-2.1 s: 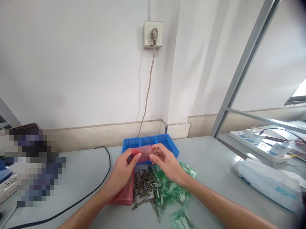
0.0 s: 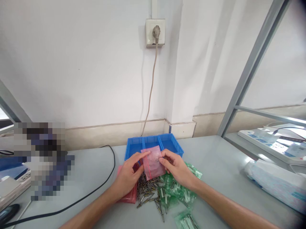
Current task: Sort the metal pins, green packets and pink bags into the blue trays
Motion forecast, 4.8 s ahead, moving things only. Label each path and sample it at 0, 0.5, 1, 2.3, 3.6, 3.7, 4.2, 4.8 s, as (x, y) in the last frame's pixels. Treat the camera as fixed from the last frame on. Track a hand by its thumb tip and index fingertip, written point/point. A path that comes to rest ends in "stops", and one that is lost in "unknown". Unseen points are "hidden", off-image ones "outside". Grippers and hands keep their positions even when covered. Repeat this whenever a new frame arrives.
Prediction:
pink bag of small parts: (153, 162) (149, 160) (152, 156) (151, 158) (148, 152) (148, 152) (135, 150) (137, 149)
left hand: (145, 164)/(151, 153) (145, 159)/(143, 170) (143, 161)/(152, 164) (143, 162)/(152, 166) (142, 158)/(141, 144) (142, 158)/(146, 154) (132, 152)/(135, 150) (135, 154)/(136, 155)
right hand: (159, 157)/(161, 162) (160, 157)/(153, 159) (160, 156)/(160, 162) (160, 156)/(158, 157) (160, 158)/(153, 157) (160, 159)/(152, 156) (161, 157)/(156, 155) (161, 159)/(155, 157)

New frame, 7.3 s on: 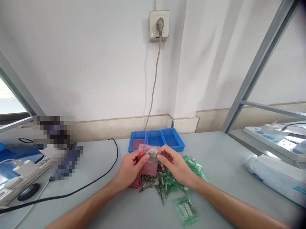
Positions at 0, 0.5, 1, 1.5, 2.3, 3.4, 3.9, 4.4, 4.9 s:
pink bag of small parts: (149, 160) (147, 160) (152, 156) (156, 151) (147, 151) (152, 150) (151, 155) (147, 152) (142, 154)
left hand: (148, 155)/(145, 163) (146, 152)/(146, 160) (143, 156)/(147, 167) (147, 159)/(153, 155) (148, 155)/(148, 160) (145, 156)/(152, 156) (150, 160)/(152, 158) (145, 150)/(148, 157) (143, 149)/(149, 155)
right hand: (157, 154)/(159, 157) (156, 159)/(159, 160) (160, 154)/(157, 154) (162, 147)/(163, 147) (158, 154)/(158, 158) (160, 150)/(161, 153) (162, 150)/(160, 158) (161, 154)/(156, 159) (160, 156)/(151, 158)

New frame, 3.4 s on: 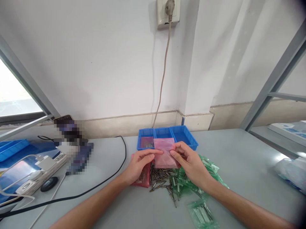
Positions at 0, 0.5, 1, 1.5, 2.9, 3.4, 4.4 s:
pink bag of small parts: (165, 153) (164, 159) (159, 156) (156, 157) (163, 160) (166, 148) (155, 144)
left hand: (155, 155)/(162, 155) (161, 160)/(162, 157) (155, 150)/(158, 157) (152, 149)/(159, 154) (154, 150)/(158, 158) (154, 153)/(160, 155) (147, 140)/(149, 140)
right hand: (172, 150)/(173, 153) (173, 150)/(171, 158) (172, 154)/(167, 159) (171, 156)/(162, 158) (173, 156)/(167, 154) (172, 150)/(175, 158) (173, 152)/(165, 152)

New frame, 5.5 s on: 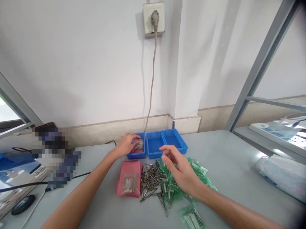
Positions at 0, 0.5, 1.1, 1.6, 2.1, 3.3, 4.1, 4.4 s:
pink bag of small parts: (130, 178) (130, 178) (130, 178) (130, 177) (139, 171) (153, 160) (152, 164) (150, 167)
left hand: (139, 141)/(141, 139) (135, 163)/(136, 165) (130, 196)/(138, 177) (125, 193)/(138, 182) (136, 161)/(143, 155) (149, 167)/(153, 164) (147, 166)/(146, 158) (148, 166)/(149, 170)
right hand: (164, 155)/(160, 151) (163, 155)/(160, 152) (164, 154)/(160, 151) (164, 154)/(161, 150) (162, 156)/(159, 152) (162, 155)/(163, 161) (161, 156)/(161, 145) (160, 160)/(160, 164)

